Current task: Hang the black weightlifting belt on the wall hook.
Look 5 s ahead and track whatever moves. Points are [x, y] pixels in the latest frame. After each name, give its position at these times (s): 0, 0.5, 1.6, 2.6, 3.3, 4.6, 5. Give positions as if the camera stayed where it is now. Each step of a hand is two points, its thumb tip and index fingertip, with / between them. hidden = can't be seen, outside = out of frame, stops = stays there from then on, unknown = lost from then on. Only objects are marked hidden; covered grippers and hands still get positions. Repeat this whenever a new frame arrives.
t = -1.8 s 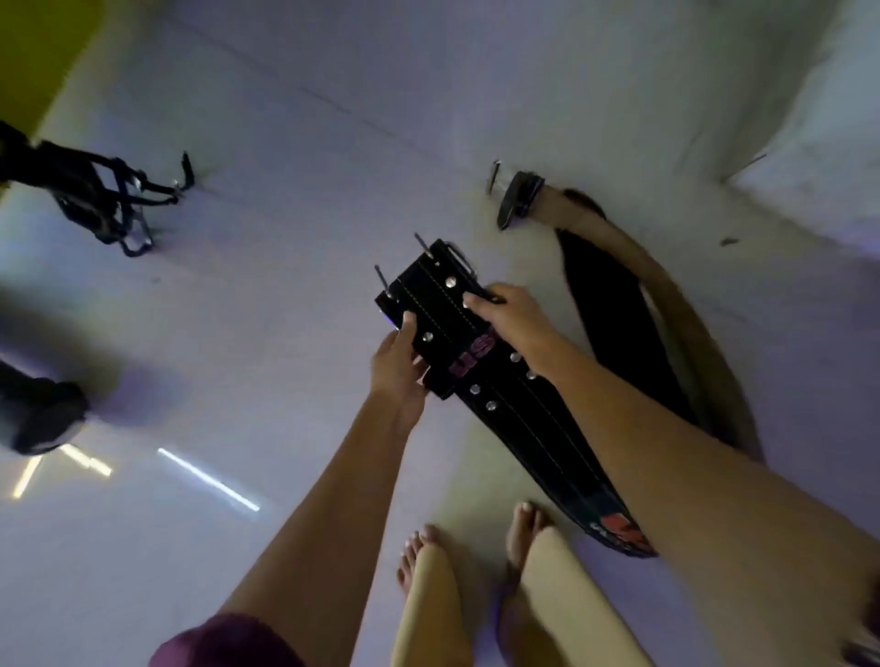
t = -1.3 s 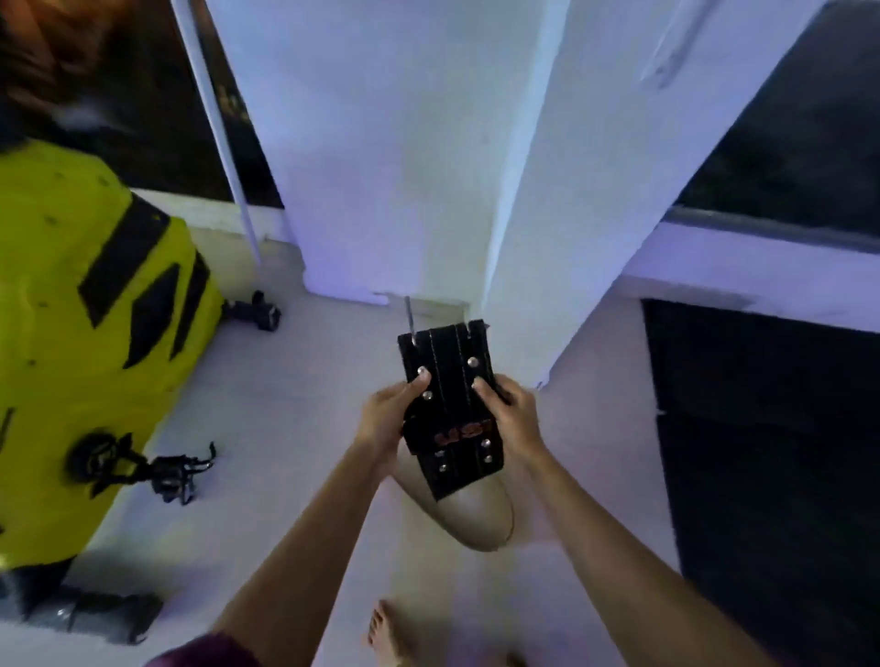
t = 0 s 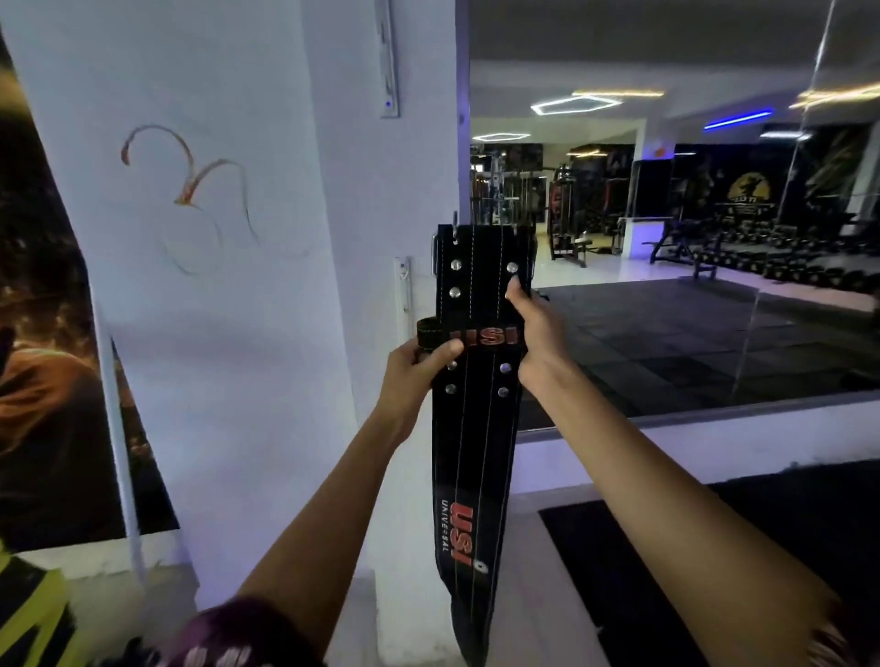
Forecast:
black USI weightlifting belt: [474, 433] [471, 416] [489, 449] [491, 492] [489, 460] [480, 533] [483, 533]
left hand: [464, 356]/[466, 348] [453, 480]/[459, 470] [474, 332]/[471, 322] [471, 471]/[476, 464] [474, 354]/[472, 355] [466, 340]/[487, 353] [439, 338]/[459, 344]
right hand: [505, 278]/[495, 286] [498, 242]/[491, 250] [504, 396]/[501, 370] [502, 342]/[501, 344] [500, 363]/[500, 363] [519, 325]/[500, 356] [500, 333]/[485, 343]

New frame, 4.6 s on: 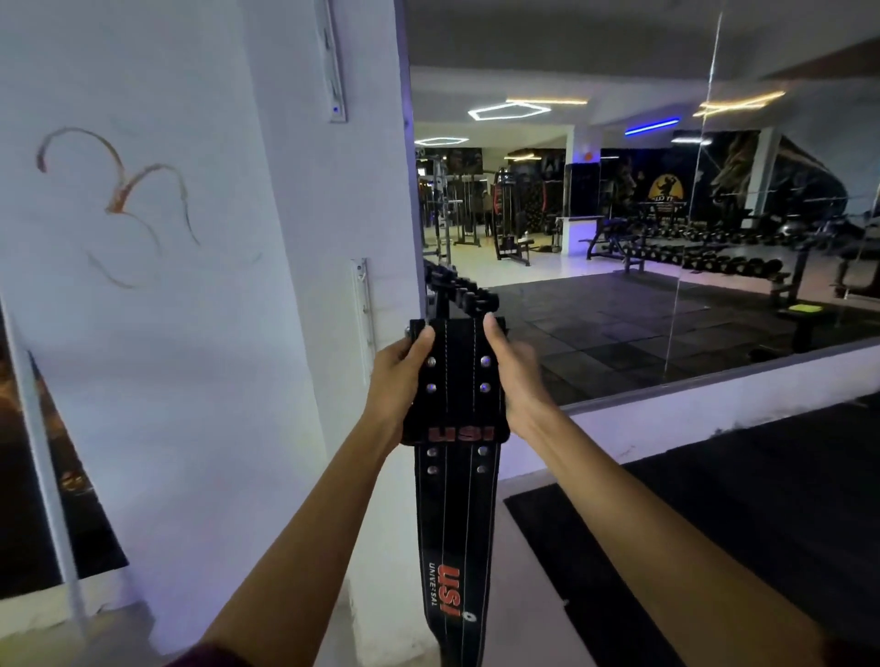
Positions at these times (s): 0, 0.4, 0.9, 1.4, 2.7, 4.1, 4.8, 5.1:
black USI weightlifting belt: [458, 502] [465, 500] [481, 509] [451, 473] [349, 206] [377, 275] [393, 520] [393, 520]
left hand: [433, 328]/[452, 339] [408, 328]/[427, 332] [418, 321]/[440, 344] [401, 280]/[417, 315] [294, 35]/[297, 47] [351, 342]/[358, 337] [310, 554]/[316, 549] outside
right hand: [480, 312]/[464, 342] [463, 320]/[450, 330] [484, 311]/[466, 335] [470, 289]/[459, 303] [356, 42]/[350, 60] [385, 335]/[380, 331] [389, 507]/[382, 524] [349, 633]/[343, 653]

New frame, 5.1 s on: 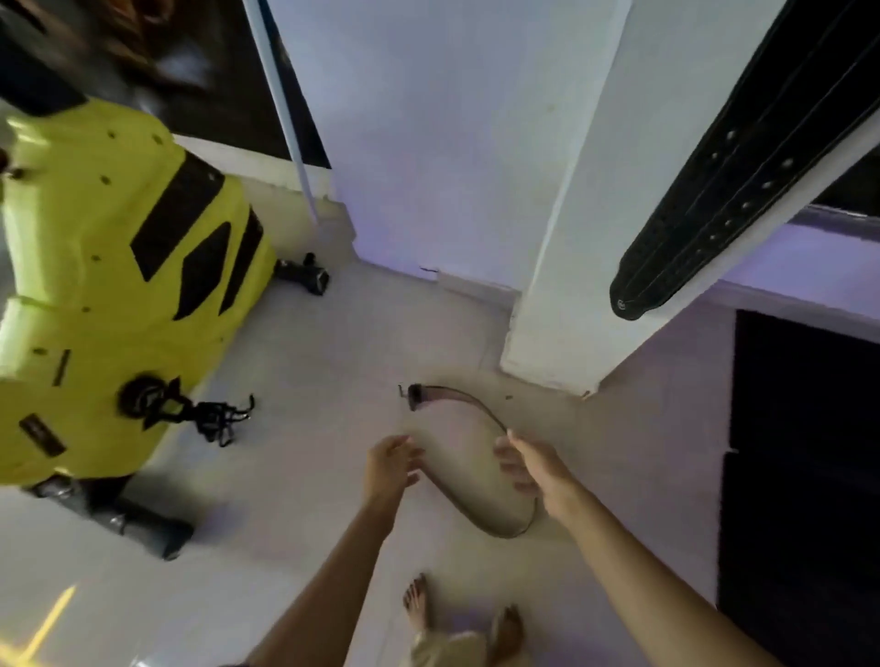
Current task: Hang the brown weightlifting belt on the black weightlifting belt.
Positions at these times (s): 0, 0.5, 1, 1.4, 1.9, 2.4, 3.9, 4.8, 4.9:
brown and black Rishi Fitness belt: [516, 529] [516, 529] [531, 520] [496, 485] [506, 480] outside hidden hidden outside
left hand: [408, 444]/[421, 444] [421, 415]/[428, 413] [463, 389]/[464, 391] [443, 382]/[446, 377] [474, 337]/[490, 352] unknown
right hand: [508, 432]/[493, 446] [472, 408]/[466, 415] [472, 405]/[474, 409] [475, 391]/[478, 382] [518, 436]/[520, 471] unknown

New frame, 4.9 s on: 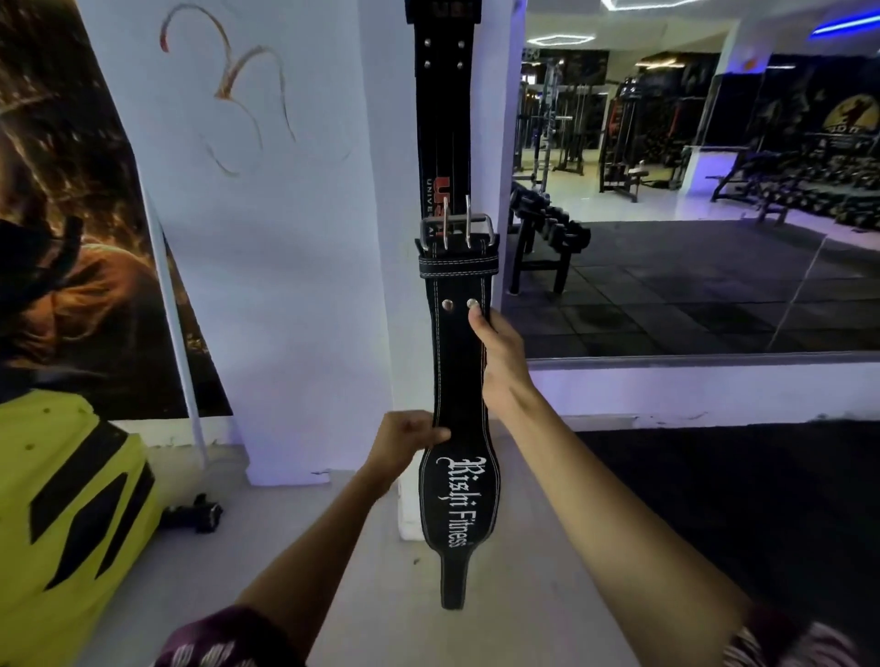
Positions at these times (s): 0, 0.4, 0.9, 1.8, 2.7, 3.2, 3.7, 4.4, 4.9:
brown and black Rishi Fitness belt: [461, 433] [452, 402] [454, 396] [465, 441] [481, 439] [470, 441] [452, 444] [445, 167] [450, 0]
left hand: [446, 436]/[434, 443] [442, 311]/[443, 297] [436, 269]/[437, 257] [455, 428]/[457, 425] [469, 309]/[487, 319] [464, 281]/[472, 315] [424, 263]/[453, 299] outside/[427, 11] outside
right hand: [463, 304]/[456, 301] [460, 295]/[465, 306] [472, 427]/[482, 427] [472, 334]/[464, 332] [504, 277]/[483, 301] [486, 287]/[472, 295] [464, 270]/[470, 258] outside/[455, 0] outside

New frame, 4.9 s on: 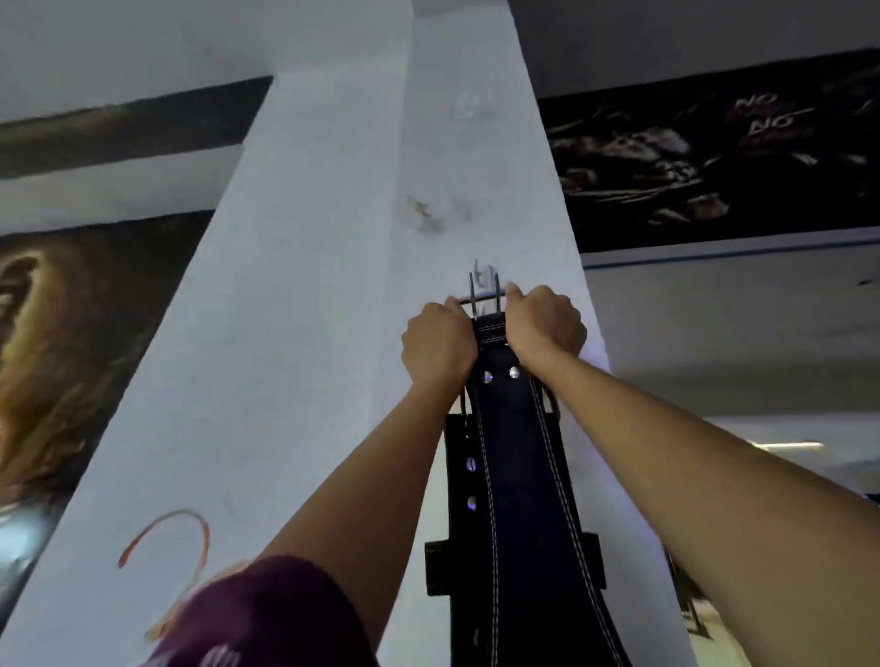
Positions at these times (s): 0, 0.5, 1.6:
brown and black Rishi Fitness belt: [529, 523] [502, 539] outside
left hand: [443, 299]/[444, 323] [469, 316]/[463, 324] [467, 432]/[453, 393]
right hand: [519, 281]/[529, 304] [503, 319]/[494, 337] [512, 446]/[539, 394]

